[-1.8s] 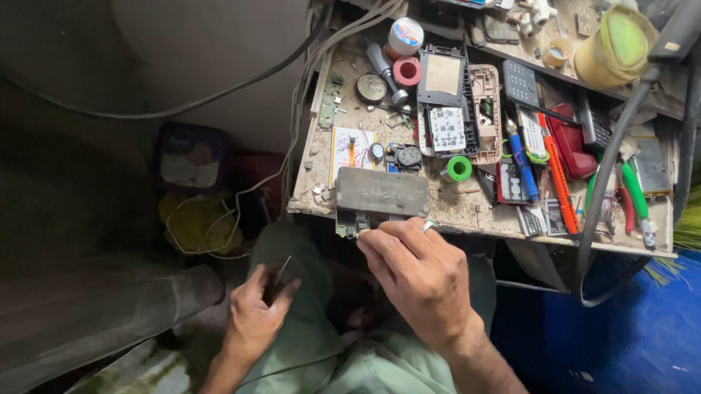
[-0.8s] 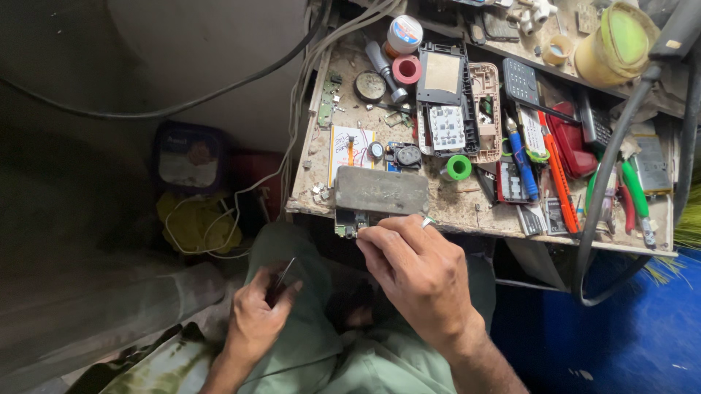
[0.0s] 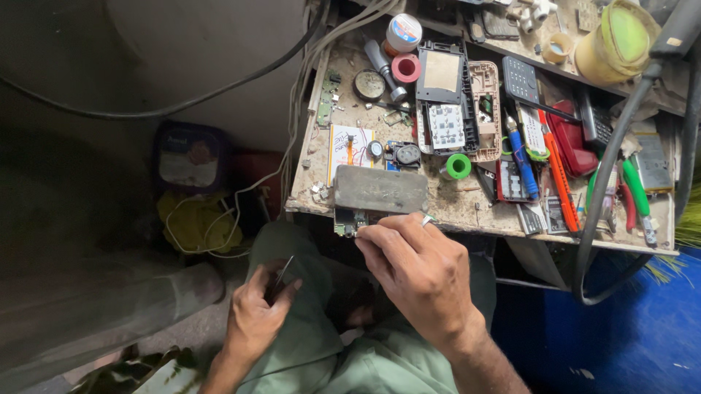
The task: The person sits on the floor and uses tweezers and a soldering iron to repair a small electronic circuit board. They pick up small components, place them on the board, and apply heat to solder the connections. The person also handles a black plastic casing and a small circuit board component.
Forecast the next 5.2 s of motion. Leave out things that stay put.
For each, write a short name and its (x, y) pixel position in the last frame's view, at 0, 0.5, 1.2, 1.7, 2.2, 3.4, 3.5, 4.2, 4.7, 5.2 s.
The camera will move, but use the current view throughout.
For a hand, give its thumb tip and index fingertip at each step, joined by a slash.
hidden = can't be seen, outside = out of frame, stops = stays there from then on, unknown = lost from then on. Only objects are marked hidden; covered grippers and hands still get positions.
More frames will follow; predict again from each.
metal tweezers: (282, 273) (275, 284) (338, 265) (336, 261) (336, 260) (340, 251) stops
left hand: (295, 285)/(284, 264) (297, 280)/(290, 266) (343, 249)/(350, 236) (342, 252)/(351, 236) (336, 256)/(348, 237) (338, 257)/(346, 235) (343, 252)/(347, 235) stops
right hand: (362, 241)/(367, 233) (412, 246)/(427, 240) (429, 306)/(435, 298) (420, 302)/(423, 291) (418, 303)/(421, 290) stops

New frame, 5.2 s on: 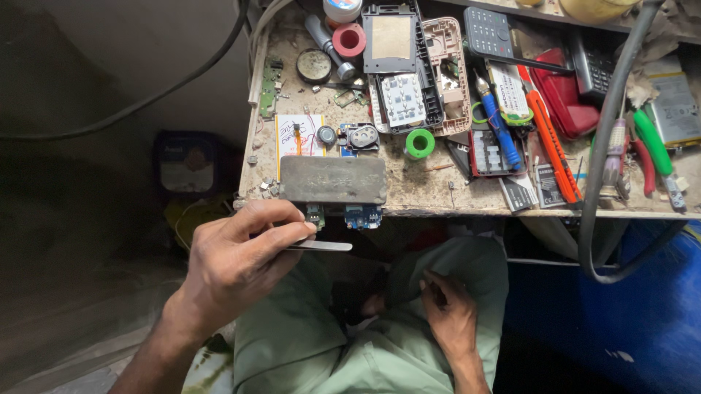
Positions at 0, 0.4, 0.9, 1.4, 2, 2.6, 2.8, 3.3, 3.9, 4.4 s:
metal tweezers: (302, 244) (303, 245) (304, 244) (304, 245) (322, 281) (443, 292) (452, 283) (449, 284) (441, 285) (440, 285)
left hand: (309, 240)/(308, 225) (308, 242)/(307, 227) (310, 243)/(307, 227) (308, 245)/(305, 226) (319, 288)/(312, 270) (326, 282)/(309, 259) (318, 245)/(306, 228) (311, 247)/(305, 224) (317, 236)/(303, 228) (317, 241)/(304, 230)
right hand: (423, 286)/(426, 272) (423, 286)/(427, 271) (423, 286)/(427, 271) (423, 285)/(426, 271) (409, 296)/(412, 277) (481, 283)/(452, 274) (493, 269)/(461, 260) (480, 261)/(452, 262) (468, 263)/(442, 264) (464, 263)/(440, 266)

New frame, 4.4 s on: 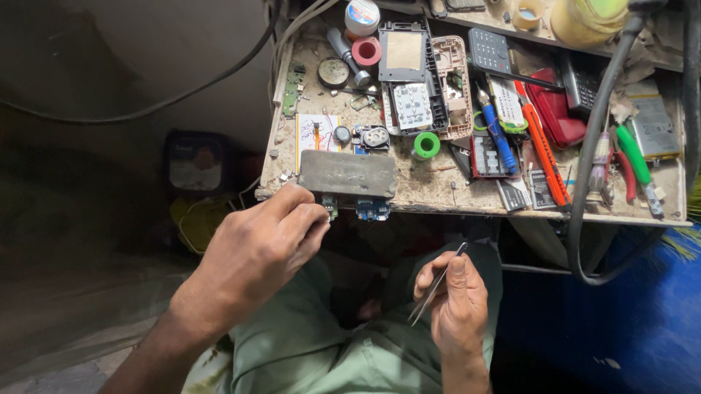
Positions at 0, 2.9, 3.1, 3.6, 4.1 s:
metal tweezers: (437, 283) (300, 355) (407, 280) (607, 139) (569, 109)
stack of phone covers with green-labelled battery: hidden (201, 373) (360, 299) (552, 94) (526, 88)
left hand: (328, 230)/(318, 219) (223, 281)/(218, 262) (226, 280)/(222, 262) (235, 279)/(229, 261) (252, 288)/(248, 268)
right hand: (460, 262)/(438, 266) (275, 390)/(232, 367) (442, 300)/(418, 253) (583, 109)/(588, 81) (537, 113)/(557, 82)

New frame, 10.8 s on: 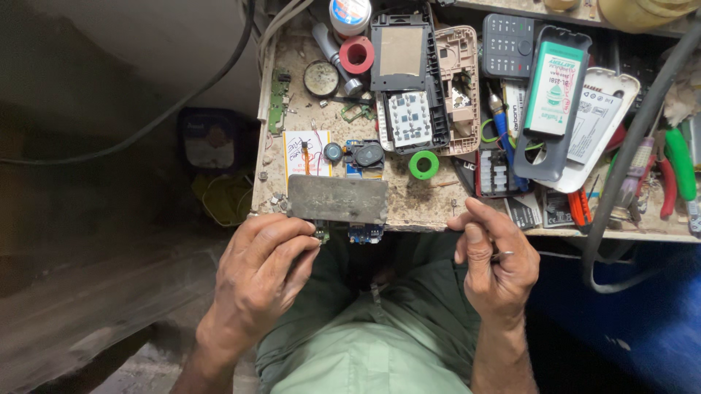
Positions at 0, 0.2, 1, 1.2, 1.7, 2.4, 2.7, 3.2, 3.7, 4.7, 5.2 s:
metal tweezers: (496, 256) (496, 256) (496, 256) (497, 255) (497, 255) (497, 255) (497, 254) (513, 268) (531, 284) (376, 264) (376, 262)

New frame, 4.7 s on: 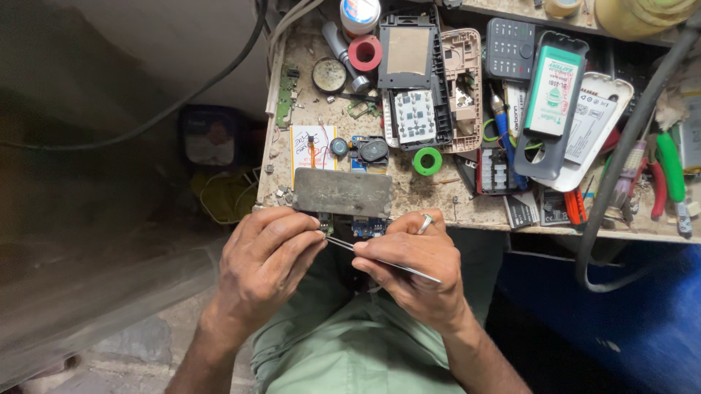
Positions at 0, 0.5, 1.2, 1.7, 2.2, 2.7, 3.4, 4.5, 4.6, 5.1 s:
metal tweezers: (383, 260) (383, 259) (379, 316) (256, 300) (193, 271) (200, 245) (212, 261) (173, 264) (180, 262) (203, 246)
hot air gun with black hose: hidden hidden outside outside outside outside outside hidden hidden (414, 314)
left hand: (324, 243)/(315, 232) (322, 243)/(314, 231) (359, 343)/(354, 306) (297, 315)/(300, 305) (251, 279)/(245, 264) (251, 248)/(253, 241) (254, 262)/(246, 248) (225, 275)/(225, 250) (221, 270)/(232, 251) (235, 259)/(232, 242)
right hand: (353, 265)/(362, 247) (352, 265)/(362, 247) (361, 327)/(371, 312) (391, 331)/(398, 304) outside outside outside unknown

